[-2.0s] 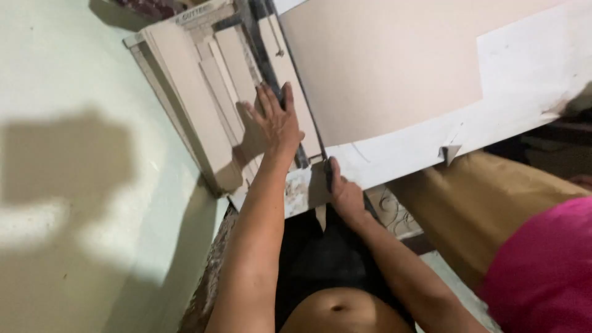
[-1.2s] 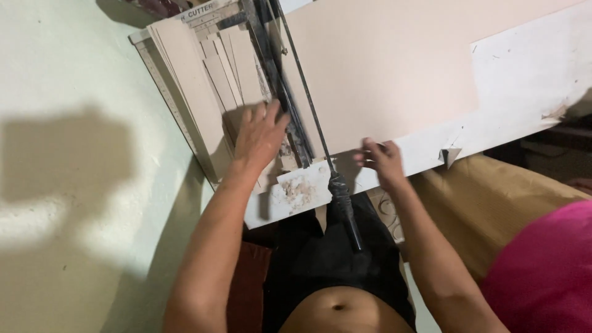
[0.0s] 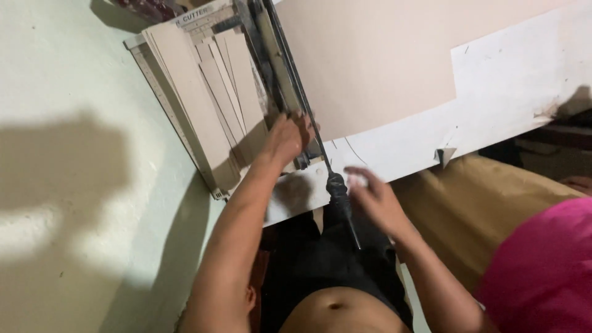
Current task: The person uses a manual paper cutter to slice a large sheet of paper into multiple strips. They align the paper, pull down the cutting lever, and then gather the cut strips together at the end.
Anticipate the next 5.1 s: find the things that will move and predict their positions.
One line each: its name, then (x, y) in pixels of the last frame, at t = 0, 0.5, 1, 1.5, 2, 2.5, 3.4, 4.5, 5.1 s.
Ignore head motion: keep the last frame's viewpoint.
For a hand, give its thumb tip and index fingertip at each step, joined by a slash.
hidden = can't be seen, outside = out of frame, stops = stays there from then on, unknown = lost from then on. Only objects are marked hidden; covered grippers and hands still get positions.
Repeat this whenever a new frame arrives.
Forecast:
large beige paper sheet: (370, 60) (361, 72) (361, 71) (356, 66) (361, 63) (363, 66) (353, 69) (350, 59) (349, 81)
beige paper strip: (287, 79) (237, 80) (226, 77) (226, 77) (226, 77) hidden hidden hidden hidden
beige paper strip: hidden hidden hidden hidden (291, 78) (246, 88) (227, 78) (227, 78) hidden
beige paper strip: hidden hidden hidden hidden hidden hidden hidden (287, 76) (236, 82)
left hand: (303, 142)/(310, 132) (252, 133)/(262, 118) (304, 127)/(282, 71) (295, 123)/(279, 78) (302, 115)/(306, 88) (275, 147)/(278, 149) (297, 128)/(280, 82) (301, 126)/(306, 110) (277, 140)/(278, 129)
right hand: (349, 180)/(344, 168) (356, 138)/(357, 149) (351, 130)/(346, 141) (310, 219)/(343, 162) (337, 219)/(357, 170) (379, 127)/(379, 134) (344, 145)/(343, 147) (333, 214)/(355, 166) (363, 150)/(367, 157)

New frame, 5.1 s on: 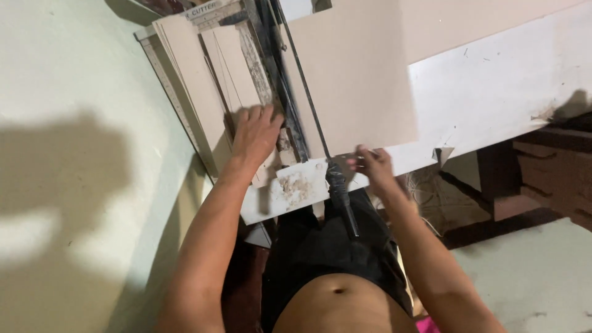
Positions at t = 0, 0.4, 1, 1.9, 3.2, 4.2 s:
large beige paper sheet: (350, 79) (342, 73) (345, 71) (346, 72) (329, 74) (331, 62)
beige paper strip: hidden hidden (289, 73) (292, 77) (232, 74) (232, 74)
left hand: (278, 133)/(279, 123) (307, 127)/(286, 83) (302, 128)/(287, 80) (301, 128)/(286, 81) (305, 123)/(291, 83) (285, 86)/(274, 76)
right hand: (361, 147)/(366, 154) (351, 134)/(349, 135) (332, 190)/(337, 158) (333, 205)/(338, 165) (354, 127)/(352, 137) (340, 194)/(353, 159)

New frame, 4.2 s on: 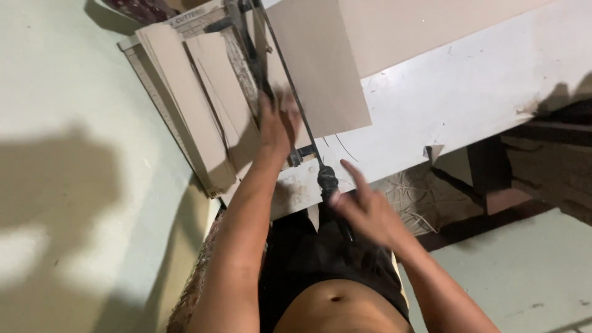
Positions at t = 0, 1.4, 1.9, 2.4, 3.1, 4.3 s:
large beige paper sheet: (319, 65) (308, 82) (311, 81) (314, 76) (311, 98) (308, 76)
beige paper strip: (276, 72) (219, 77) (219, 77) (219, 77) hidden hidden
beige paper strip: hidden hidden hidden (282, 80) (225, 83) (219, 73)
left hand: (274, 91)/(263, 80) (286, 122)/(275, 90) (296, 131)/(274, 82) (292, 132)/(283, 95) (268, 138)/(273, 119) (293, 131)/(275, 83)
right hand: (333, 196)/(345, 160) (353, 130)/(357, 110) (334, 177)/(349, 139) (316, 212)/(336, 167) (351, 146)/(350, 123) (321, 200)/(325, 166)

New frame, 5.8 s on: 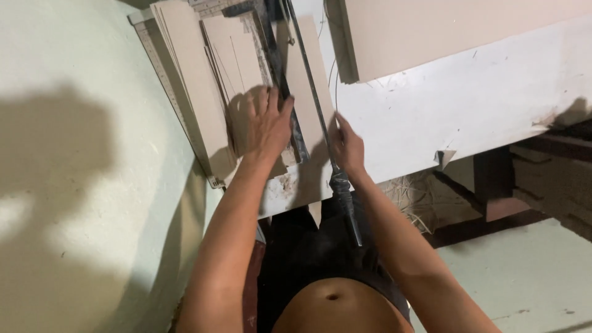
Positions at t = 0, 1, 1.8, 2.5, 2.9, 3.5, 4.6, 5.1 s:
black-handled cutter lever: (339, 182) (329, 170) (340, 177) stops
large beige paper sheet: (310, 88) (316, 68) (315, 65) (299, 79) (297, 71) (304, 78) (252, 80) (242, 69)
beige paper strip: hidden (290, 63) (247, 79) (235, 61) (235, 61) (235, 61) hidden hidden
left hand: (288, 119)/(289, 100) (303, 123)/(288, 75) (292, 146)/(285, 145) (281, 117)/(285, 101) (295, 112)/(288, 82) (291, 123)/(289, 67) (289, 148)/(290, 153) (321, 68)/(319, 50)
right hand: (335, 135)/(335, 113) (325, 197)/(338, 163) (331, 122)/(340, 109) (316, 126)/(321, 121) (315, 114)/(314, 111) (337, 155)/(350, 124) (383, 124)/(384, 115) (401, 54)/(397, 61)

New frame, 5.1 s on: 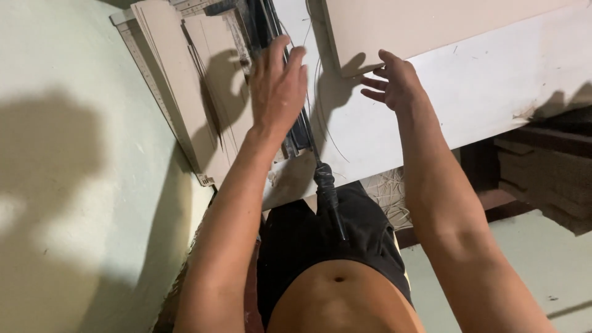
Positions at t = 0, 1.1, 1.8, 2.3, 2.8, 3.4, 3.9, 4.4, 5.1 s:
large beige paper sheet: (421, 26) (421, 60) (408, 61) (402, 62) (403, 61) (399, 60) (404, 60) (418, 56) (407, 56)
beige paper strip: hidden hidden hidden hidden hidden hidden (286, 68) (229, 73) (223, 63)
left hand: (303, 68)/(300, 50) (261, 119)/(255, 107) (279, 110)/(273, 82) (292, 110)/(277, 61) (294, 115)/(275, 62) (285, 117)/(272, 62) (283, 109)/(278, 63) (258, 137)/(261, 139) (284, 119)/(274, 66)
right hand: (381, 53)/(379, 59) (379, 131)/(384, 139) (341, 123)/(338, 130) (339, 119)/(334, 125) (338, 117)/(333, 123) (316, 175)/(338, 136) (316, 195)/(335, 156) (383, 112)/(387, 117) (334, 139)/(337, 144)

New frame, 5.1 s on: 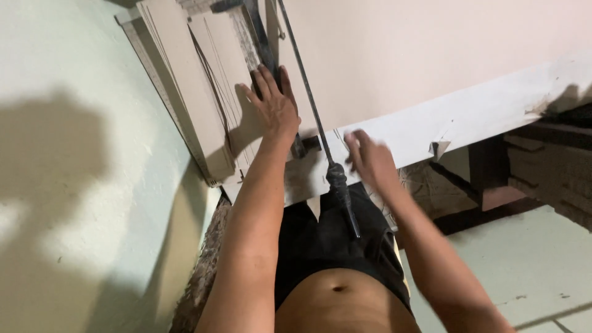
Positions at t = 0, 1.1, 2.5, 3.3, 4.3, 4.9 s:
large beige paper sheet: (421, 51) (426, 48) (422, 46) (422, 48) (433, 40) (440, 60)
beige paper strip: hidden hidden (290, 61) (235, 62) (235, 62) hidden
beige paper strip: hidden hidden hidden hidden (292, 67) (238, 74)
left hand: (291, 117)/(281, 63) (262, 139)/(269, 140) (298, 125)/(300, 99) (302, 118)/(287, 72) (311, 110)/(304, 105) (268, 140)/(266, 141)
right hand: (345, 137)/(348, 142) (388, 113)/(394, 123) (336, 191)/(352, 149) (356, 118)/(355, 121) (339, 185)/(344, 160) (371, 133)/(373, 140)

